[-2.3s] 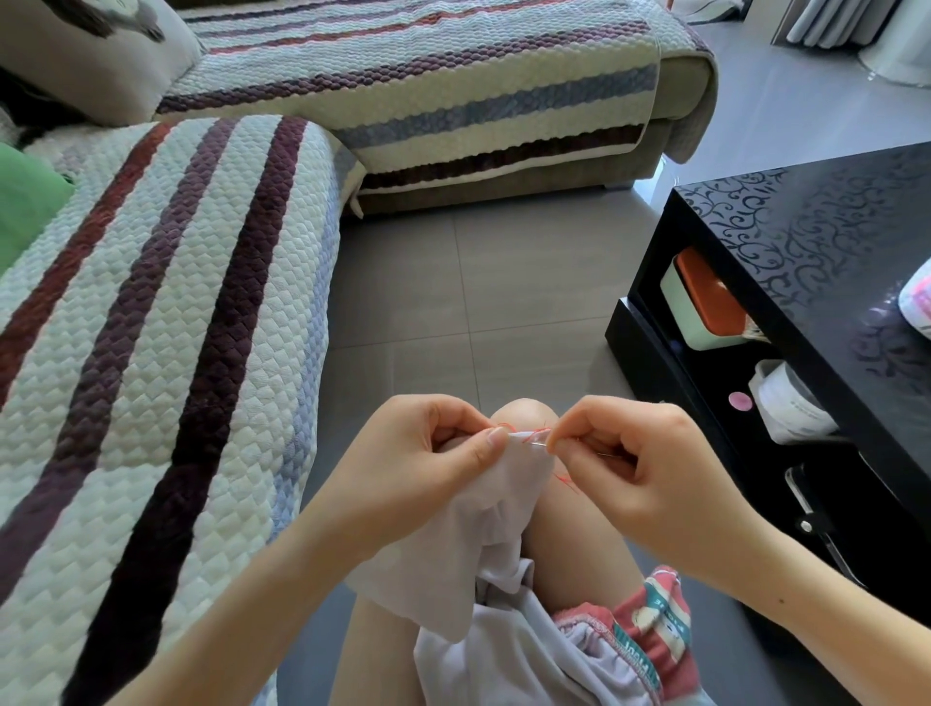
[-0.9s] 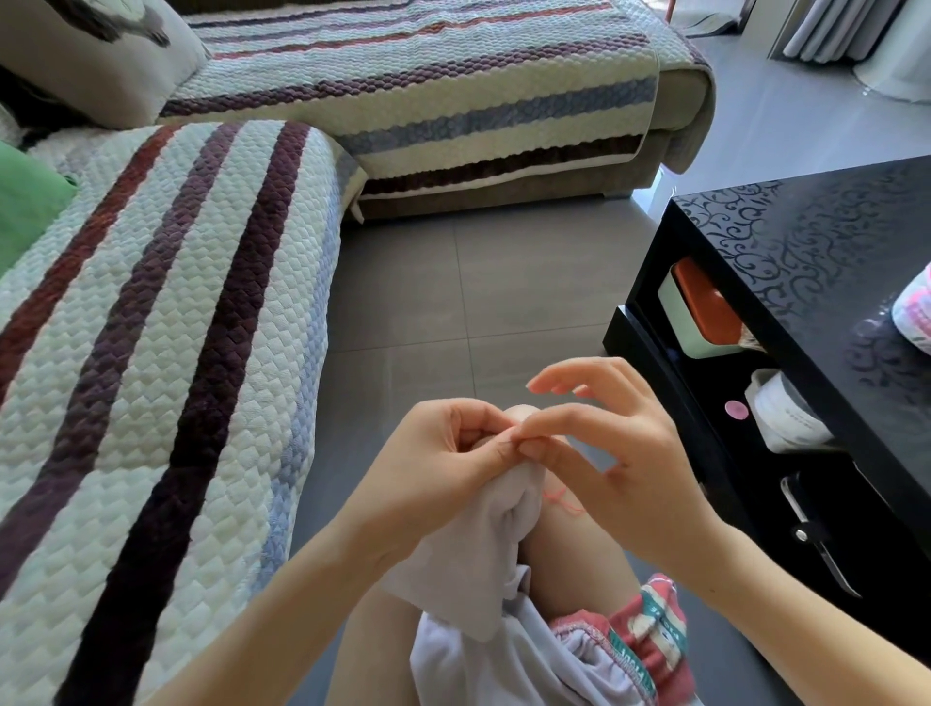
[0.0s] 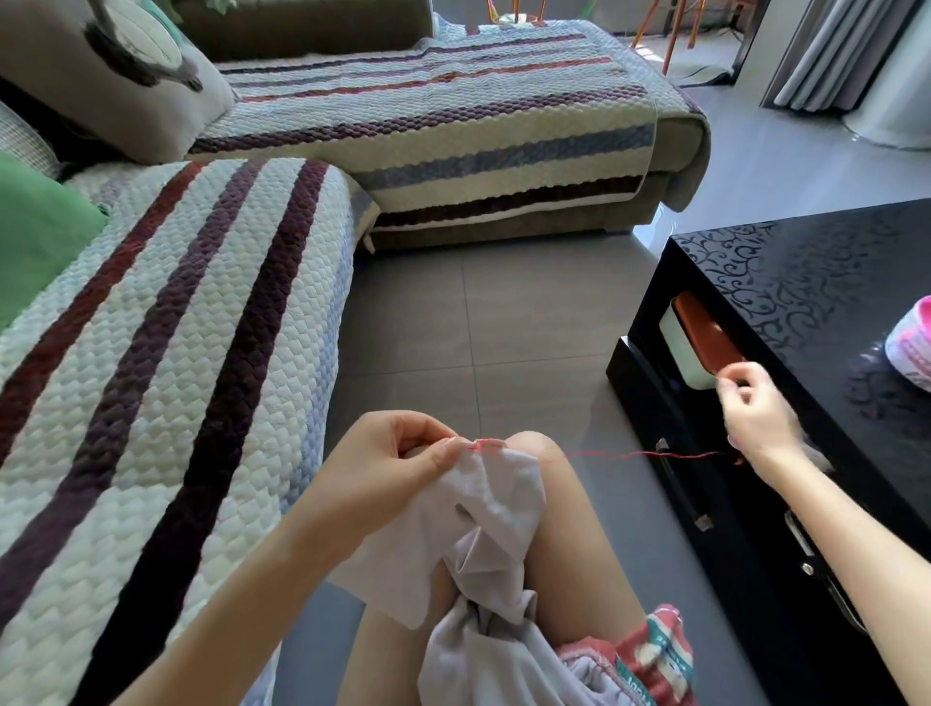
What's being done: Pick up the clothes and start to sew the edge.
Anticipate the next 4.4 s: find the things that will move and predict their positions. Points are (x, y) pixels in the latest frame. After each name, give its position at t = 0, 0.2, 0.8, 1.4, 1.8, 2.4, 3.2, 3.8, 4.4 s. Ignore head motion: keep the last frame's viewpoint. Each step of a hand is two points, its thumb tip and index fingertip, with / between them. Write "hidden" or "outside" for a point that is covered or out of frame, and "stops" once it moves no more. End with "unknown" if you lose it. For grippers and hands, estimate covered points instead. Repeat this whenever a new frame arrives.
sewing needle with red thread: (723, 381) (563, 424) (632, 354) (621, 336) (522, 456) (522, 461) (514, 468) (522, 466) (532, 473)
left hand: (459, 443)/(468, 456) (465, 439)/(475, 451) (456, 439)/(467, 452) (484, 444)/(487, 466) (490, 457)/(496, 475) (489, 453)/(495, 471) (492, 460)/(498, 474) (502, 459)/(503, 481) (509, 471)/(522, 489)
right hand: (716, 376)/(718, 384) (551, 425)/(558, 425) (591, 421)/(586, 414) (591, 344)/(601, 326) (508, 456)/(518, 469) (545, 478)/(542, 491) (541, 482)/(537, 497) (544, 475)/(536, 497) (548, 486)/(538, 491)

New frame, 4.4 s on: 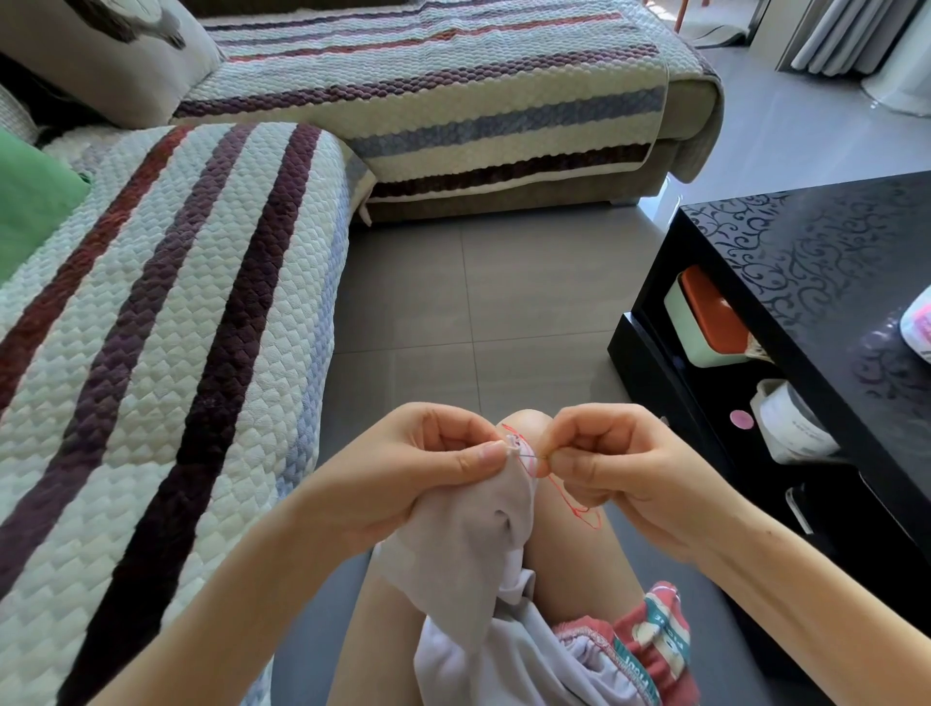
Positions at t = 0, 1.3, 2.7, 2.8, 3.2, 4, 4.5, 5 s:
sewing needle with red thread: (532, 457) (523, 450) (651, 319) (655, 316) (538, 448) (594, 421) (551, 460) (551, 460)
left hand: (508, 455)/(522, 474) (525, 430)/(512, 475) (468, 445)/(484, 463) (473, 448)/(489, 465) (505, 456)/(520, 468) (507, 460)/(513, 470) (512, 455)/(520, 460) (513, 455)/(526, 456)
right hand: (549, 470)/(538, 476) (576, 396)/(566, 417) (656, 320)/(652, 333) (665, 312)/(663, 326) (517, 459)/(521, 462) (585, 426)/(583, 430) (568, 470)/(576, 486) (569, 470)/(575, 487)

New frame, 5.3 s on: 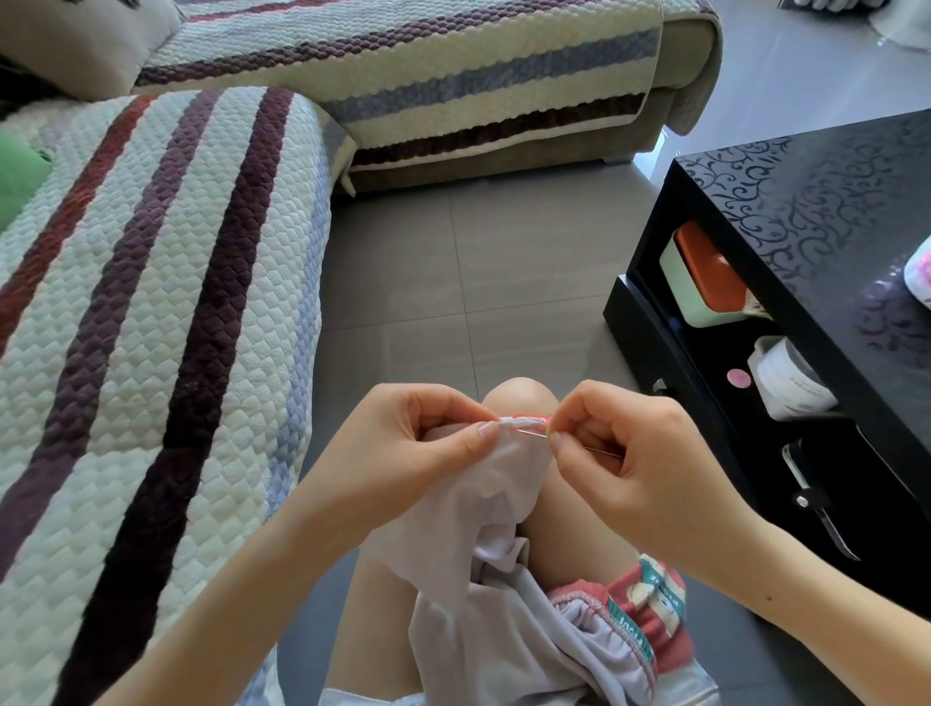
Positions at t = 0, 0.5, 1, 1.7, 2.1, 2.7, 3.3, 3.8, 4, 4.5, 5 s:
pale lilac garment with pink patterned trim: (492, 563) (493, 567) (491, 571) (486, 575) (486, 571) (472, 560) (470, 559) (466, 557) (469, 555) (469, 561) (487, 574)
sewing needle with red thread: (534, 432) (530, 434) (529, 435) (519, 425) (497, 414) (687, 294) (535, 375) (683, 211) (613, 272) (558, 409) (596, 424)
left hand: (499, 430)/(509, 435) (510, 430)/(505, 445) (504, 439)/(515, 453) (509, 430)/(520, 438) (519, 416)/(513, 432) (446, 428)/(461, 441) (452, 418)/(469, 433) (450, 423)/(464, 439) (472, 429)/(471, 446) (473, 460)/(441, 462) (476, 453)/(480, 459)
right hand: (552, 444)/(557, 457) (546, 437)/(548, 455) (533, 437)/(543, 449) (520, 426)/(516, 424) (515, 388)/(509, 402) (683, 291)/(681, 299) (546, 350)/(540, 363) (689, 201)/(689, 220) (565, 303)/(565, 251) (540, 430)/(575, 448) (564, 466)/(602, 468)

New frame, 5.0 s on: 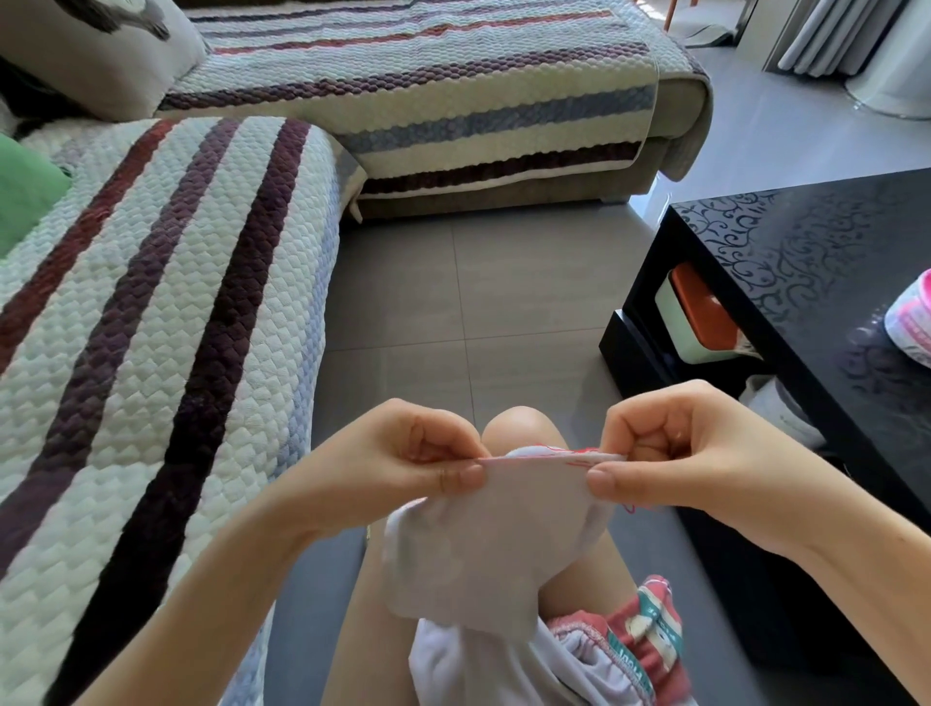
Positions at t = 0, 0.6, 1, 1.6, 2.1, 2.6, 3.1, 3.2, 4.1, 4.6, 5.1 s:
pale lilac garment with pink patterned trim: (502, 597) (504, 586) (504, 576) (506, 566) (505, 568) (506, 570) (505, 568) (505, 567) (510, 564) stops
sewing needle with red thread: (608, 454) (593, 453) (581, 457) (581, 451) (582, 449) (574, 448) (548, 443) (548, 442) (547, 456) (556, 451) (558, 446)
left hand: (490, 478)/(494, 484) (545, 464)/(553, 481) (528, 456)/(525, 461) (530, 460)/(530, 450) (517, 458)/(512, 466) (518, 446)/(526, 463) (508, 433)/(520, 444) (506, 433)/(519, 444) (525, 442)/(532, 462) (531, 440)/(541, 463) (548, 439)/(560, 467)
right hand: (579, 493)/(612, 496) (553, 479)/(589, 497) (551, 476)/(587, 491) (551, 464)/(585, 481) (560, 465)/(584, 480) (538, 457)/(552, 458) (568, 463)/(569, 482) (567, 462)/(568, 481) (560, 461)/(551, 479) (564, 461)/(564, 470) (568, 457)/(559, 467)

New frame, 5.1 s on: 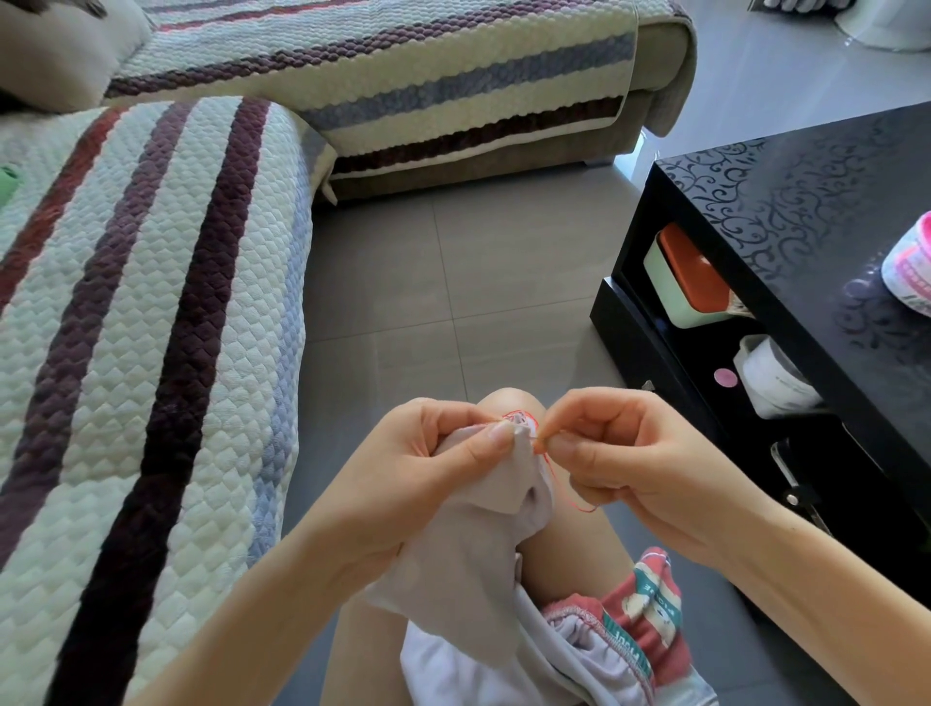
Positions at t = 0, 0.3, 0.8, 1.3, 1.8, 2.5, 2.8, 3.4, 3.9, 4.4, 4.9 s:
pale lilac garment with pink patterned trim: (492, 578) (490, 578) (490, 584) (473, 587) (451, 588) (450, 593) (448, 599) (464, 594) stops
sewing needle with red thread: (535, 438) (538, 433) (510, 429) (601, 243) (563, 312) (678, 228) (572, 328) (516, 405) (482, 426) stops
left hand: (520, 435)/(537, 462) (520, 432)/(531, 460) (526, 418)/(539, 443) (471, 402)/(484, 422) (422, 416)/(442, 426) (426, 415)/(440, 438) (441, 426)/(462, 441) (444, 416)/(461, 433) (447, 407)/(460, 435) (457, 420)/(469, 439) (461, 421)/(466, 448)
right hand: (547, 450)/(538, 460) (550, 439)/(551, 453) (515, 419)/(505, 421) (586, 271)/(600, 285) (556, 313)/(567, 313) (684, 219)/(682, 236) (532, 349)/(517, 268) (503, 413)/(499, 409) (506, 436)/(505, 455) (505, 431)/(501, 450) (501, 427)/(492, 448)

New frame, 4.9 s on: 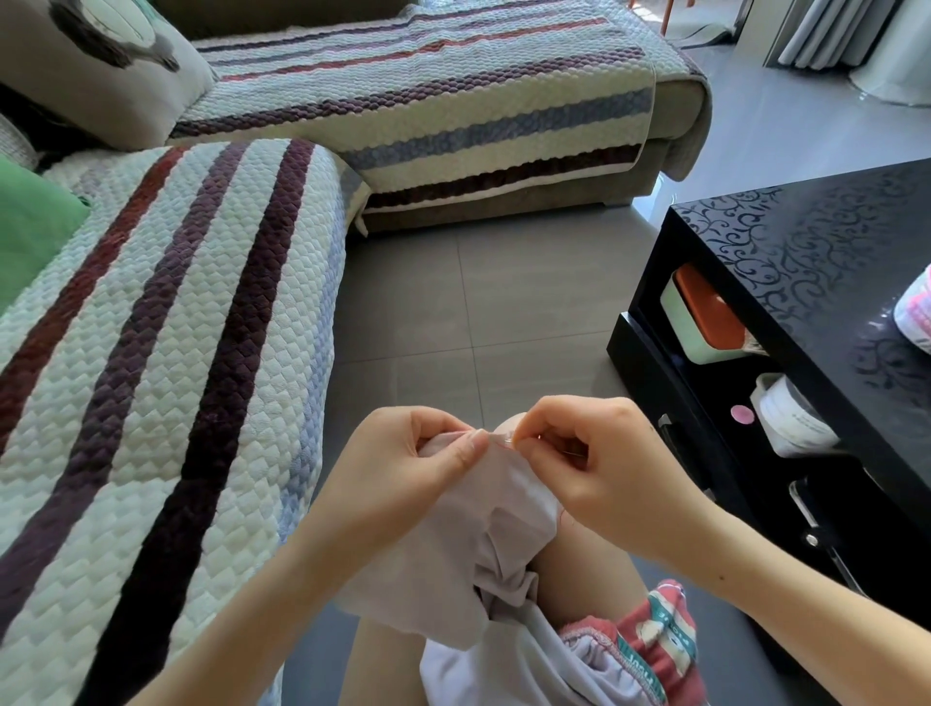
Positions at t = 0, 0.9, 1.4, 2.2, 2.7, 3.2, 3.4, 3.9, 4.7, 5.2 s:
sewing needle with red thread: (505, 437) (511, 439) (521, 405) (547, 361) (753, 351) (482, 445) (559, 388) (512, 423) (506, 444) (507, 442)
left hand: (488, 432)/(493, 457) (505, 439)/(514, 466) (516, 398)/(528, 431) (494, 400)/(503, 421) (425, 422)/(438, 438) (448, 414)/(459, 432) (432, 417)/(445, 439) (477, 430)/(494, 446) (471, 434)/(487, 436) (477, 432)/(492, 436)
right hand: (524, 439)/(515, 458) (509, 442)/(517, 449) (517, 396)/(520, 407) (564, 357)/(539, 368) (763, 352)/(757, 358) (478, 428)/(488, 431) (575, 357)/(570, 374) (498, 432)/(480, 415) (526, 457)/(530, 478) (525, 455)/(526, 474)

